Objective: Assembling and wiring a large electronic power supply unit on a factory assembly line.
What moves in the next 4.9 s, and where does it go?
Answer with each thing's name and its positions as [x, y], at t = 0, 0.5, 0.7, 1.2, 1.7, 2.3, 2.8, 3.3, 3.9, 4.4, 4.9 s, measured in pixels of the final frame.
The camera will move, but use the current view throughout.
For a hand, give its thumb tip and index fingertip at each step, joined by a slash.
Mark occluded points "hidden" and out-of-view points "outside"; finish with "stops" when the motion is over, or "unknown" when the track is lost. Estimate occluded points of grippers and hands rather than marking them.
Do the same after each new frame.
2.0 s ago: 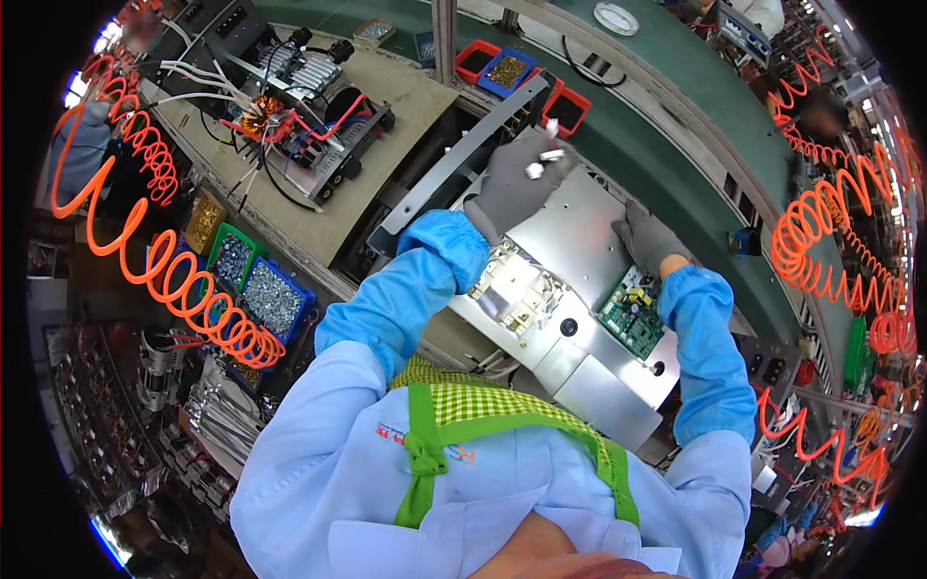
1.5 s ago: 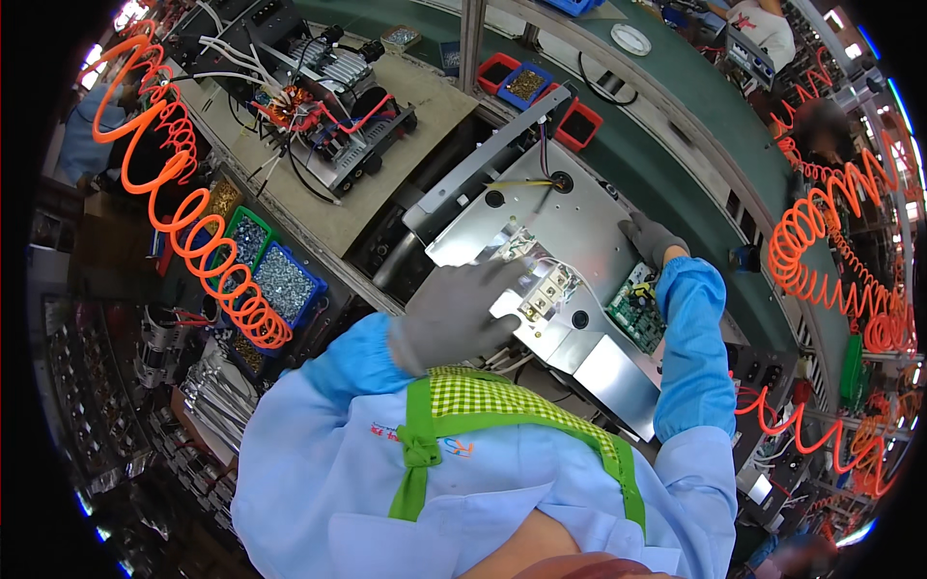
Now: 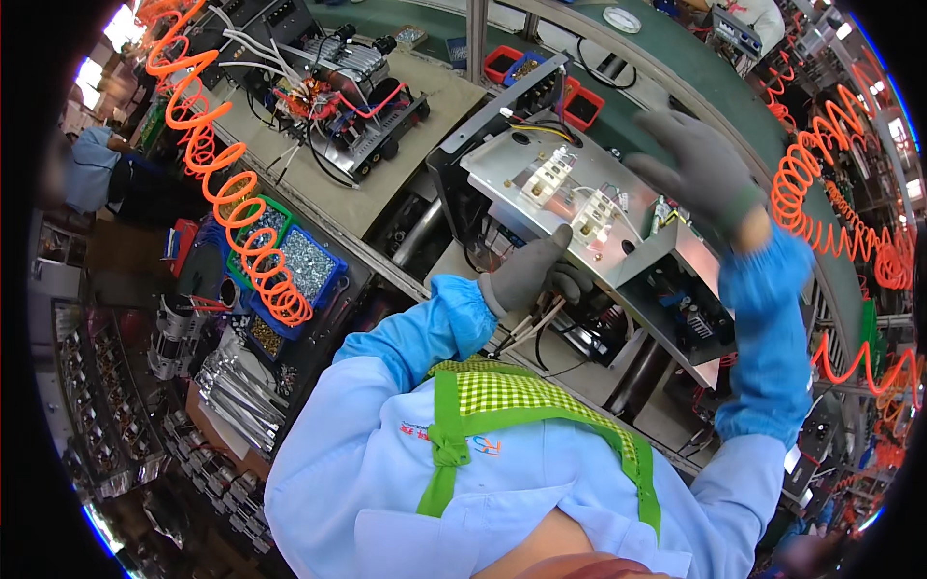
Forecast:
silver metal mounting plate with green circuit board: [608, 232] [604, 213] [608, 207] [615, 207] [633, 208] [633, 209] [639, 213] [637, 211] stops
yellow and black wire bundle with white connectors: [553, 127] [553, 138] [555, 137] [576, 141] [569, 109] stops
white sleeved cable with ring terminal: hidden hidden hidden hidden [542, 309] [538, 318] [577, 310] [658, 201] [701, 195] [652, 238] [652, 238]
long white sleeved cable with ring terminal: hidden hidden hidden hidden hidden hidden hidden hidden [539, 293] [521, 286] [572, 286]
left hand: [567, 226]/[593, 257] [574, 232]/[589, 284] [577, 229]/[591, 284] [589, 214]/[608, 264] [606, 194]/[624, 228] [608, 197]/[625, 223] [608, 195]/[621, 228] [605, 196]/[621, 228] [604, 201]/[618, 228] stops
right hand: [639, 161]/[647, 122] [560, 144]/[563, 127] [573, 146]/[577, 140] [635, 177]/[596, 155] [586, 335]/[580, 314] [577, 311]/[571, 292] [592, 315]/[583, 311] [626, 288]/[630, 280] [606, 268]/[612, 262] [546, 297]/[544, 287] [595, 290]/[587, 294]

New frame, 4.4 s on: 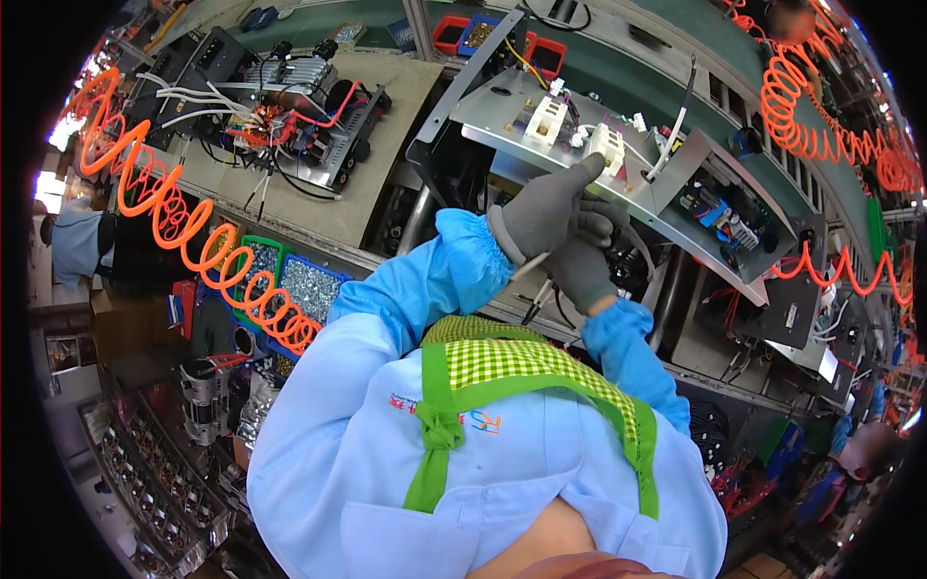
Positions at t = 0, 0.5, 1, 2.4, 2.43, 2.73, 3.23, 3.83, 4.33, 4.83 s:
silver metal mounting plate with green circuit board: [630, 156] [630, 156] [626, 157] [598, 187] stops
long white sleeved cable with ring terminal: [532, 265] [585, 254] hidden [676, 190] stops
black sleeved cable with white connector: hidden hidden hidden hidden hidden hidden [460, 223] [449, 288] [514, 243] [515, 241]
left hand: [597, 158]/[616, 182] [596, 162]/[616, 185] [596, 163]/[615, 187] [528, 237]/[536, 247] [517, 239]/[523, 246] [488, 227]/[470, 212] [461, 237]/[458, 230] [454, 337]/[437, 302] [504, 255]/[505, 240] [503, 238]/[506, 225]
right hand: [557, 263]/[552, 253] [605, 246]/[598, 250] [603, 245]/[609, 226] [572, 288]/[588, 267] [572, 291]/[586, 269] [523, 284]/[518, 271] [492, 257]/[489, 248] [449, 255]/[444, 271] [527, 277]/[533, 261] [550, 245]/[555, 236]

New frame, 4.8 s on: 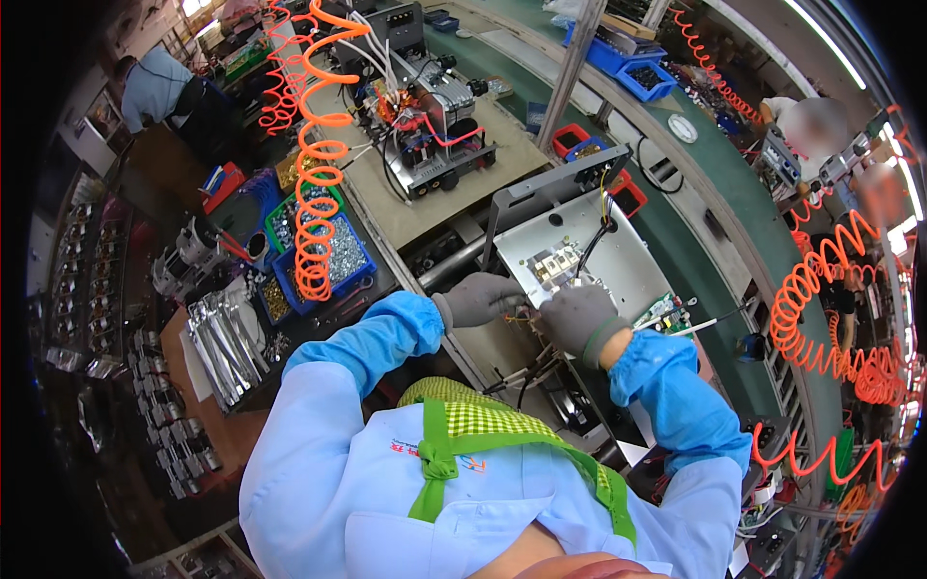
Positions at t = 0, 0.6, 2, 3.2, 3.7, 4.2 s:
silver metal mounting plate with green circuit board: [616, 304] [614, 314] [613, 328] [629, 322] [632, 303] [632, 303]
black sleeved cable with white connector: [527, 310] [498, 299] [554, 247] [569, 260] [578, 253] [588, 245]
left hand: [519, 303]/[527, 296] [481, 262]/[490, 262] [558, 255]/[567, 257] [566, 259]/[572, 257] [571, 238]/[573, 236] [572, 239]/[575, 224]
right hand: [551, 325]/[558, 323] [631, 204]/[637, 208] [618, 235]/[628, 231] [616, 238]/[636, 212] [583, 281]/[588, 257] [592, 244]/[592, 241]

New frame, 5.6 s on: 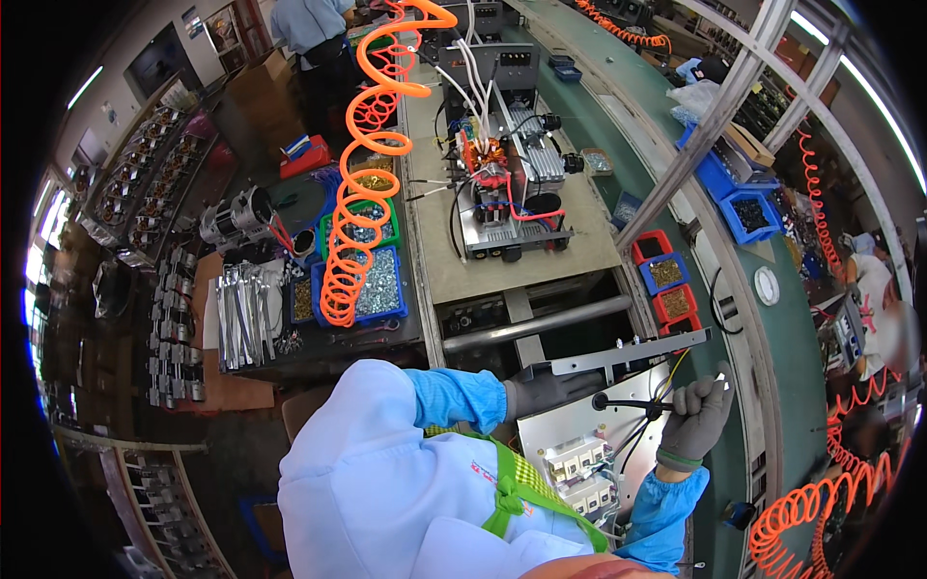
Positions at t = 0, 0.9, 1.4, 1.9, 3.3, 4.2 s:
silver metal mounting plate with green circuit board: [623, 478] [623, 478] [617, 484] [599, 472] [608, 455] [606, 443]
black sleeved cable with white connector: [655, 405] [676, 432] [672, 435] [631, 456] [607, 434] [607, 434]
left hand: [564, 398]/[598, 385] [501, 442]/[544, 419] [568, 410]/[577, 417] [545, 387]/[553, 394] [531, 361]/[529, 330] [483, 451]/[491, 433]
right hand: [724, 379]/[719, 361] [806, 450]/[819, 417] [800, 461]/[811, 421] outside/[657, 569] [615, 561]/[609, 544] [501, 546]/[511, 539]

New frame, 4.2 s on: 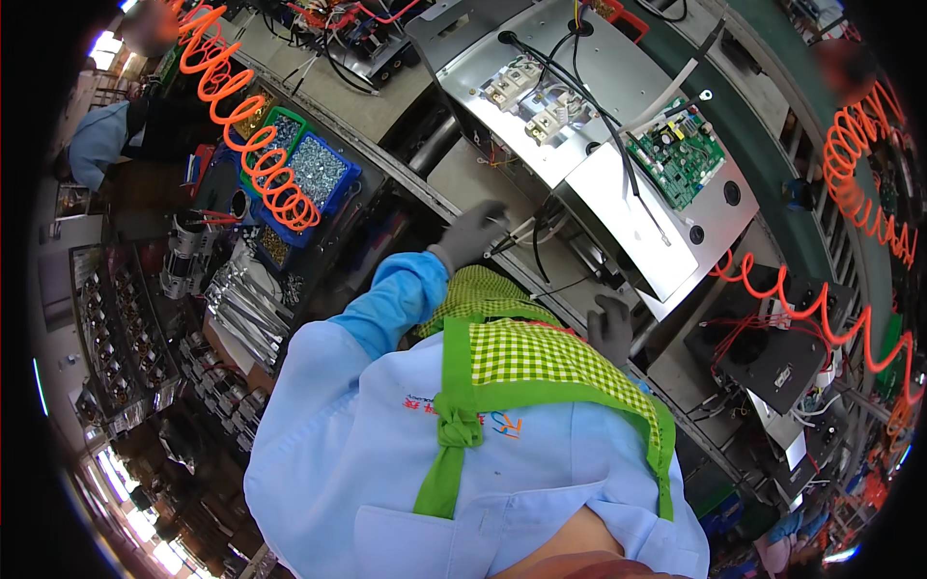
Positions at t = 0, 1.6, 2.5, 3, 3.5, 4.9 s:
left hand: [505, 224]/[502, 205] [563, 264]/[565, 269] [593, 266]/[597, 240] [628, 273]/[632, 260] [608, 266]/[616, 244] [602, 244]/[608, 249]
right hand: [596, 312]/[600, 298] [624, 296]/[630, 285] [603, 266]/[600, 256] [605, 264]/[610, 255] [604, 245]/[614, 233] [586, 250]/[610, 238]

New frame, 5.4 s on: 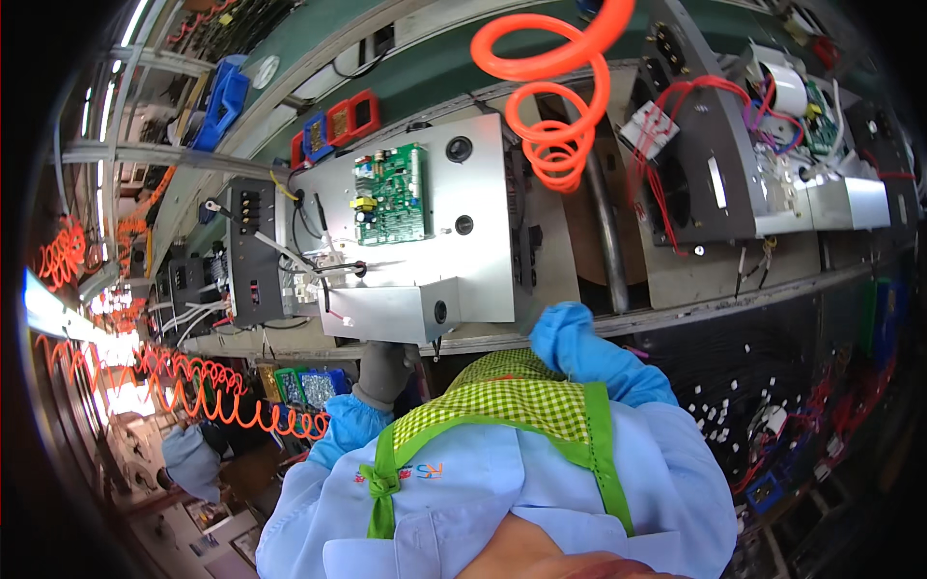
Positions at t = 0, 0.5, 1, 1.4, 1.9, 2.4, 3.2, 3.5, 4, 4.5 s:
thin black wire with white connector: hidden hidden [508, 256] [446, 231] [433, 229] [388, 200] [407, 162] [407, 162] [407, 162] hidden
thin blue wire: hidden hidden hidden hidden hidden hidden [488, 221] [481, 226] [421, 201] [401, 188]
left hand: [406, 347]/[407, 344] [403, 354]/[408, 324] [459, 232]/[452, 210] [463, 232]/[456, 210] [467, 223]/[460, 211] [371, 152]/[366, 146] [463, 217]/[468, 203] [462, 226]/[464, 219] [367, 146]/[353, 131] [465, 162]/[468, 137]
right hand: [474, 290]/[470, 271] [519, 211]/[523, 191] [556, 259]/[548, 245] [485, 233]/[468, 226] [513, 185]/[513, 165] [548, 239]/[547, 230] [496, 242]/[488, 228] [491, 210]/[483, 197] [479, 138]/[479, 126] [471, 128]/[474, 120]

